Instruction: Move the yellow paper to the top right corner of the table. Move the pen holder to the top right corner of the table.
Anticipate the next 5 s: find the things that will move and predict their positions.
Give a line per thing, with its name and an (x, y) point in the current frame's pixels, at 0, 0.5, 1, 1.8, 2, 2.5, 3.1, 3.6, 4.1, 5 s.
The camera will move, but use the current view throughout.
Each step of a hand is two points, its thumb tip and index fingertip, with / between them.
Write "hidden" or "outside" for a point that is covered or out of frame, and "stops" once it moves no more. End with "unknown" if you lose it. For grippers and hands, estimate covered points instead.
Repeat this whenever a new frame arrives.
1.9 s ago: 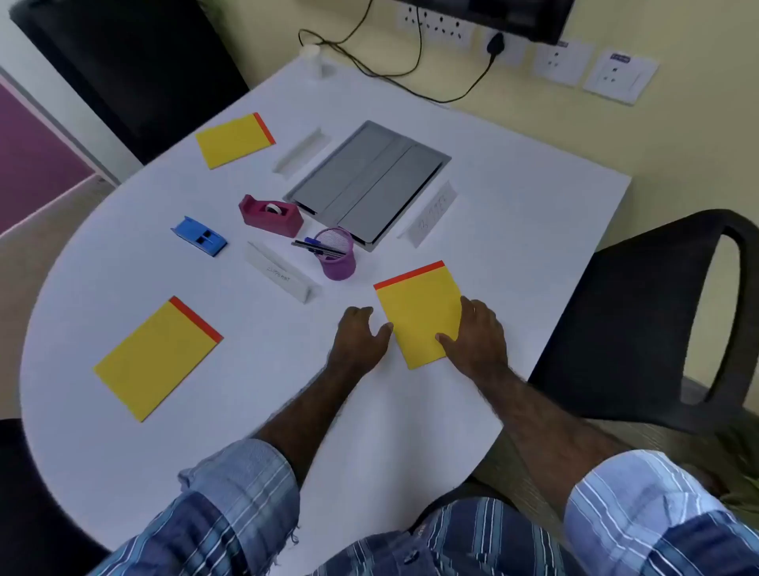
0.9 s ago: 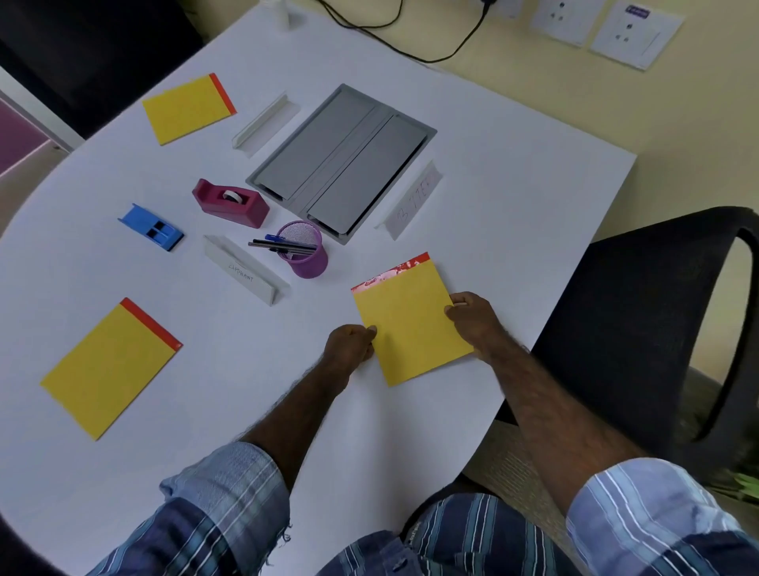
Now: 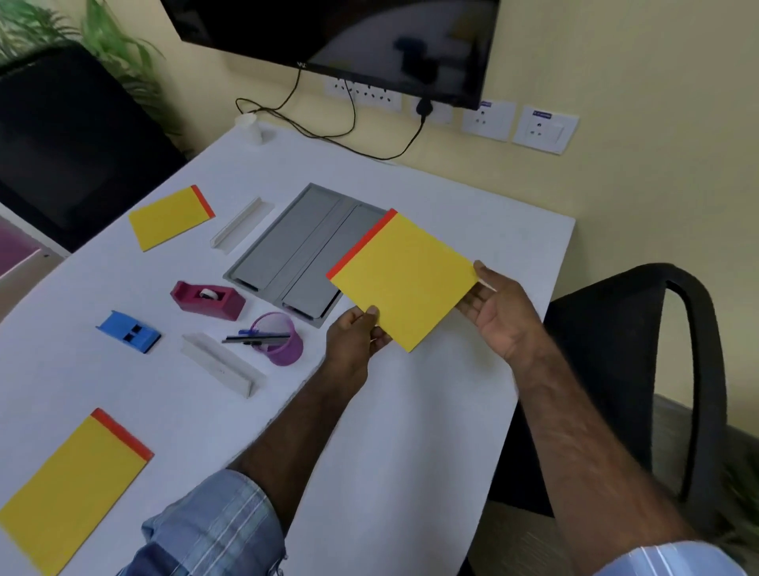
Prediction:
yellow notepad with red strip: (403, 279) (432, 207) (435, 196) stops
purple mesh pen holder with pens: (277, 340) (277, 340) (277, 340) (277, 340) (277, 340) (277, 340) (279, 326) (320, 219) (368, 169) (371, 172)
left hand: (376, 309)/(379, 313) (416, 227)/(421, 226) (420, 212)/(425, 212) (404, 215)/(409, 220) (360, 253)/(364, 256) (261, 358)/(254, 357) (258, 342)/(257, 324) (300, 236)/(294, 226) (329, 235)/(309, 222) (280, 255)/(258, 248)
right hand: (470, 270)/(463, 268) (464, 218)/(478, 207) (462, 204)/(472, 193) (440, 220)/(440, 212) (382, 253)/(385, 240) (264, 366)/(285, 311) (263, 345)/(283, 309) (307, 232)/(329, 201) (354, 178)/(378, 157) (299, 233)/(313, 208)

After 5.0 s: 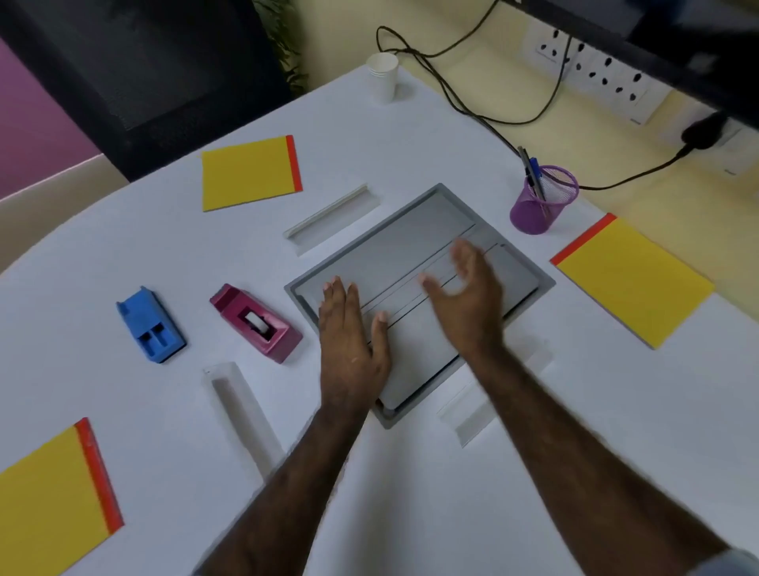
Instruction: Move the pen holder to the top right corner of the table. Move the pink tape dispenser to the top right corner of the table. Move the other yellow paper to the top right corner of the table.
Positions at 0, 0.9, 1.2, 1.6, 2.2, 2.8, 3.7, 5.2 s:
pink tape dispenser: (256, 323) (267, 337) (406, 332) (654, 355) outside (747, 351) stops
yellow notepad with red strip: (52, 504) (52, 504) (52, 504) (52, 504) (52, 504) (52, 504) (52, 504) (198, 557)
left hand: (373, 317)/(345, 288) (256, 413)/(215, 372) (372, 422)/(336, 366) (573, 417)/(554, 354) (638, 411)/(636, 356) (592, 433)/(596, 375) outside (62, 571)/(94, 545)
right hand: (412, 285)/(445, 250) (252, 384)/(282, 334) (392, 388)/(451, 340) (638, 385)/(704, 382) (721, 351)/outside (673, 403)/outside outside/(91, 531) (214, 561)/(222, 530)

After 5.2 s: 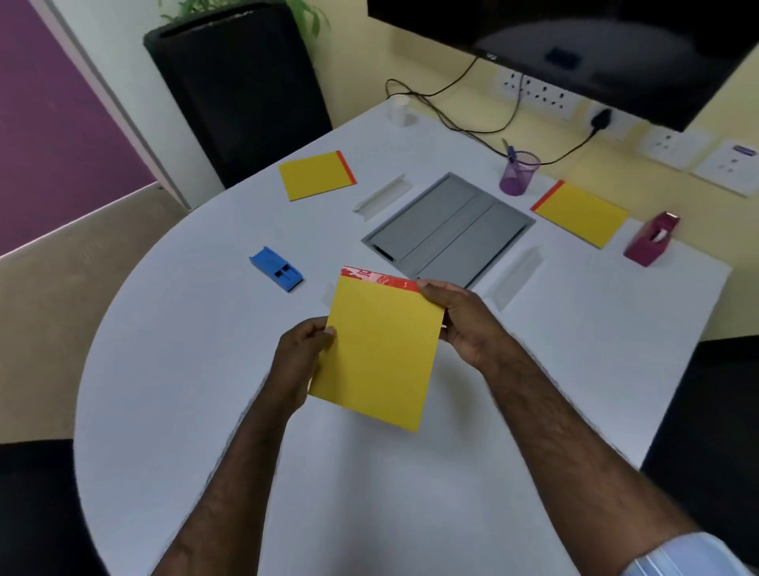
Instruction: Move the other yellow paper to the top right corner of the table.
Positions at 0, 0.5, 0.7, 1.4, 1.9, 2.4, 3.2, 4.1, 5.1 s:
yellow notepad with red strip: (378, 347) (484, 269) (525, 246) (572, 209) (576, 212) stops
left hand: (329, 330)/(340, 321) (450, 272)/(452, 263) (499, 253)/(501, 246) (562, 220)/(557, 223) (561, 222)/(558, 229) (583, 220)/(549, 185) (435, 544)/(307, 505) unknown
right hand: (424, 286)/(418, 286) (537, 288)/(531, 283) (577, 263)/(576, 256) (620, 208)/(630, 194) (612, 215)/(632, 200) (579, 199)/(588, 189) (383, 503)/(376, 408) outside outside

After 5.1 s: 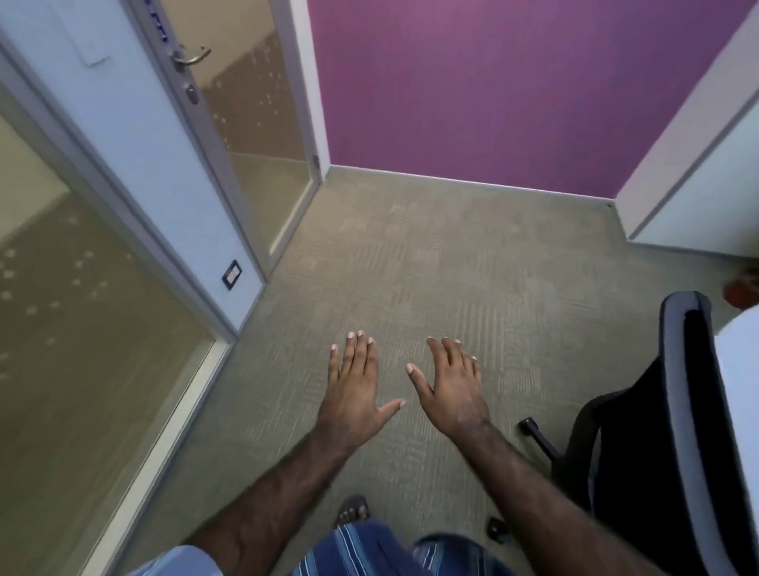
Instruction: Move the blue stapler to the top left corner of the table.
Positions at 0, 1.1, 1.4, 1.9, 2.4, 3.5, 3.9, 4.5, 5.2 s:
left hand: (405, 398)/(367, 338) (532, 209)/(530, 182) (570, 193)/(577, 174) (668, 195)/(690, 179) outside outside outside outside outside
right hand: (412, 364)/(432, 339) (557, 204)/(579, 210) (599, 187)/(623, 198) (693, 205)/(721, 222) outside outside outside outside outside

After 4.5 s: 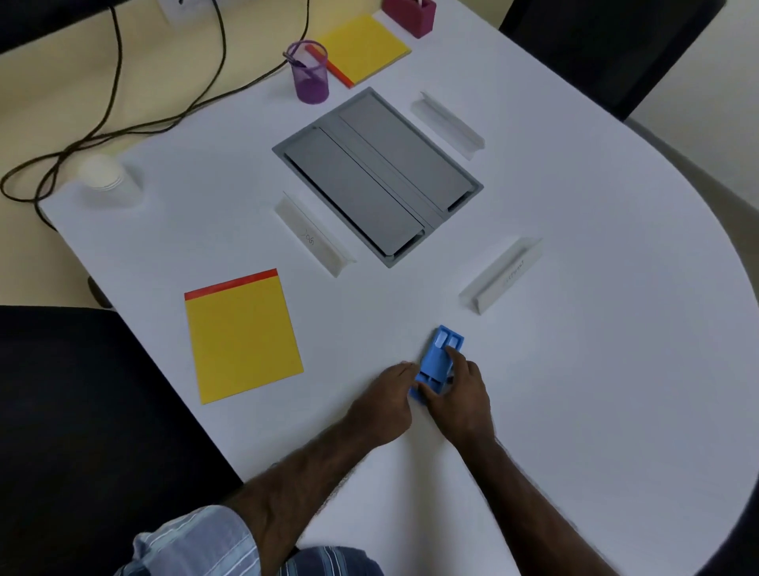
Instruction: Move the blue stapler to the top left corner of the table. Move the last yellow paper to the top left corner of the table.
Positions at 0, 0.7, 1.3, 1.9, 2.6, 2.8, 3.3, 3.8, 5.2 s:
blue stapler: (436, 361) (377, 256) (226, 156) (192, 148) stops
yellow notepad with red strip: (243, 335) (243, 335) (243, 335) (243, 335) (243, 335) (243, 335) (250, 333) (258, 331) (260, 115)
left hand: (401, 396)/(410, 371) (359, 266)/(356, 250) (220, 176)/(210, 163) (210, 183)/(190, 175) (210, 266)/(195, 260) (217, 305)/(197, 297) (216, 334)/(205, 339) (217, 320)/(205, 325) (249, 155)/(251, 154)
right hand: (419, 383)/(449, 351) (364, 276)/(385, 241) (224, 175)/(227, 140) (192, 156)/(187, 126) (242, 256)/(252, 238) (253, 291)/(271, 272) (260, 311)/(288, 303) (275, 304)/(276, 302) (288, 132)/(285, 128)

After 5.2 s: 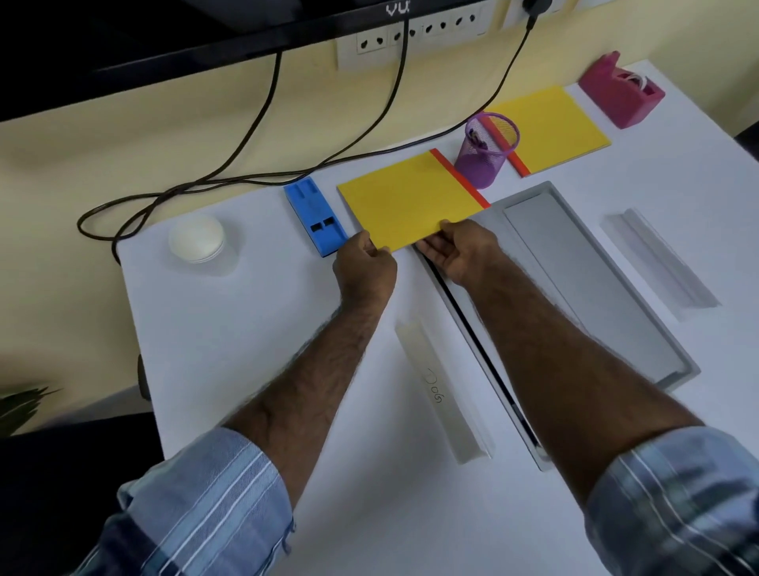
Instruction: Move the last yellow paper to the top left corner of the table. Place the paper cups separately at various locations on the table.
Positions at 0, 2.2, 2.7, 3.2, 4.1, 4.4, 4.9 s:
white paper cup: (197, 240) (345, 389) outside outside (357, 476) stops
stack of white paper cups: (206, 257) (342, 411) outside outside outside outside outside
left hand: (384, 251)/(385, 249) (376, 441)/(331, 384) outside outside outside outside outside
right hand: (439, 228)/(435, 220) (309, 453)/(365, 370) outside outside outside/(415, 549) outside outside

